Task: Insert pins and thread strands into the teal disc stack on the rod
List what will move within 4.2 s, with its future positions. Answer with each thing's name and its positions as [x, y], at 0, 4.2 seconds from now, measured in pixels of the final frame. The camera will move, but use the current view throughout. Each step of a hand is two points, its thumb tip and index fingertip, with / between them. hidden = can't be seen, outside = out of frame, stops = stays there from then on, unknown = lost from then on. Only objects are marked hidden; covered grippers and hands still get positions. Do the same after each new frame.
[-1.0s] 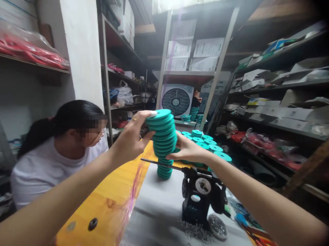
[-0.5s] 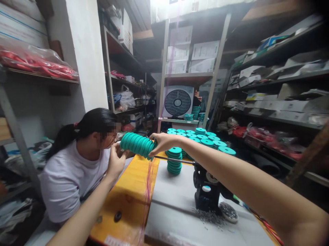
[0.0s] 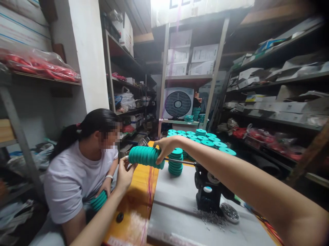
stack of teal discs: [146, 156] [179, 162]
black winder crank handle: [231, 197] [254, 209]
left hand: [137, 162]/[131, 157] [158, 155]/[157, 154]
right hand: [161, 166]/[154, 149] [257, 210]/[250, 204]

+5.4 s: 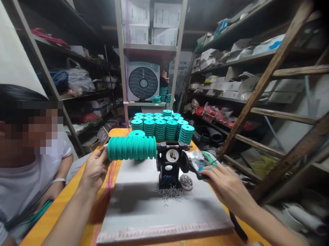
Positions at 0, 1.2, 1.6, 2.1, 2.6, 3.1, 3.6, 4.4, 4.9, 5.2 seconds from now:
stack of teal discs: [132, 148] [133, 148] [132, 148] [137, 148] [123, 150] [130, 149] [130, 150] [134, 150] [133, 149] [130, 148]
black winder crank handle: [200, 175] [189, 155] [189, 155] hidden hidden hidden hidden hidden hidden hidden
small metal pin: hidden hidden [167, 205] [165, 177] [136, 146] [99, 147] [97, 148] hidden hidden hidden
small metal pin: hidden hidden hidden hidden hidden hidden hidden [175, 217] [143, 183] [109, 147]
left hand: [112, 146]/[111, 144] [112, 147]/[117, 146] [105, 141]/[118, 135] [149, 165]/[153, 137] [100, 126]/[109, 121] [106, 150]/[110, 151] [106, 149]/[110, 151] [109, 150]/[112, 149] stops
right hand: [205, 177]/[201, 174] [182, 220]/[177, 217] [169, 204]/[167, 207] [171, 179]/[165, 177] [142, 148]/[138, 146] [109, 149]/[99, 149] [106, 150]/[99, 153] [177, 217]/[176, 210] [148, 188]/[144, 186] [112, 145]/[110, 148]

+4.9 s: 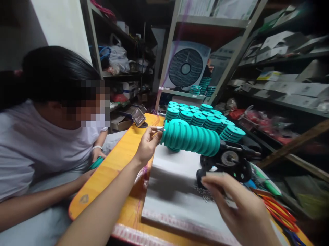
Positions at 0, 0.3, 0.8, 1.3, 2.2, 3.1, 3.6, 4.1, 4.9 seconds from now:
small metal pin: [202, 180] [173, 129] [170, 128] hidden hidden hidden hidden hidden hidden
small metal pin: hidden hidden hidden hidden hidden hidden hidden [203, 200] [202, 175]
right hand: [210, 188]/[205, 185] [178, 129]/[174, 131] [175, 129]/[172, 130] [206, 149]/[201, 139] [198, 192]/[190, 184] [225, 202]/[215, 191] [209, 200]/[206, 199] [207, 206]/[204, 201] [212, 182]/[204, 179]

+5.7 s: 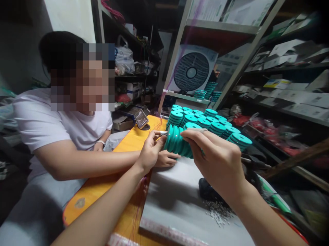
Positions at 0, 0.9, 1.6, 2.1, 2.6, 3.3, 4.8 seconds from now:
small metal pin: hidden [206, 205] [203, 199] [192, 137] [189, 139] [189, 139] hidden
right hand: [191, 140]/[182, 137] [211, 206]/[207, 205] [210, 201]/[205, 201] [198, 139]/[195, 138] [198, 143]/[190, 143] [197, 141]/[189, 145] [203, 141]/[201, 142]

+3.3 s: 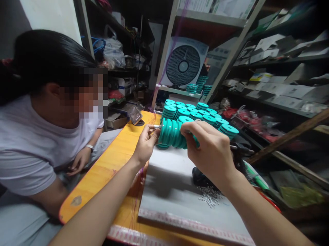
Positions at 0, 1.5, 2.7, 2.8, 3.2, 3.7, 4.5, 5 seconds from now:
small metal pin: hidden hidden hidden hidden [203, 197] [210, 170] [196, 131] hidden
right hand: [188, 132]/[181, 136] [194, 131]/[192, 133] [215, 189]/[212, 178] [210, 199]/[207, 192] [206, 197]/[205, 199] [216, 176]/[212, 173] [203, 137]/[197, 133] [213, 162]/[211, 146]

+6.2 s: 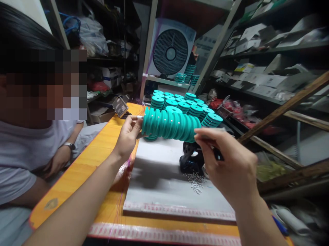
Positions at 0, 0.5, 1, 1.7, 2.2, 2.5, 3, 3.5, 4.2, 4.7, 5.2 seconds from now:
small metal pin: [195, 134] [184, 120] [182, 122] hidden hidden hidden hidden hidden hidden hidden hidden
small metal pin: hidden hidden hidden hidden [190, 178] [197, 172] [193, 121] [190, 123] hidden hidden hidden
small metal pin: hidden hidden hidden hidden hidden hidden hidden hidden [197, 192] [210, 157] [199, 122]
right hand: [204, 147]/[195, 142] [194, 123]/[189, 122] [192, 126]/[184, 123] [199, 184]/[196, 184] [192, 180]/[191, 180] [202, 176]/[199, 174] [202, 123]/[198, 118] [196, 123]/[193, 122] [200, 193]/[201, 192] [216, 163]/[212, 159] [206, 126]/[202, 125]

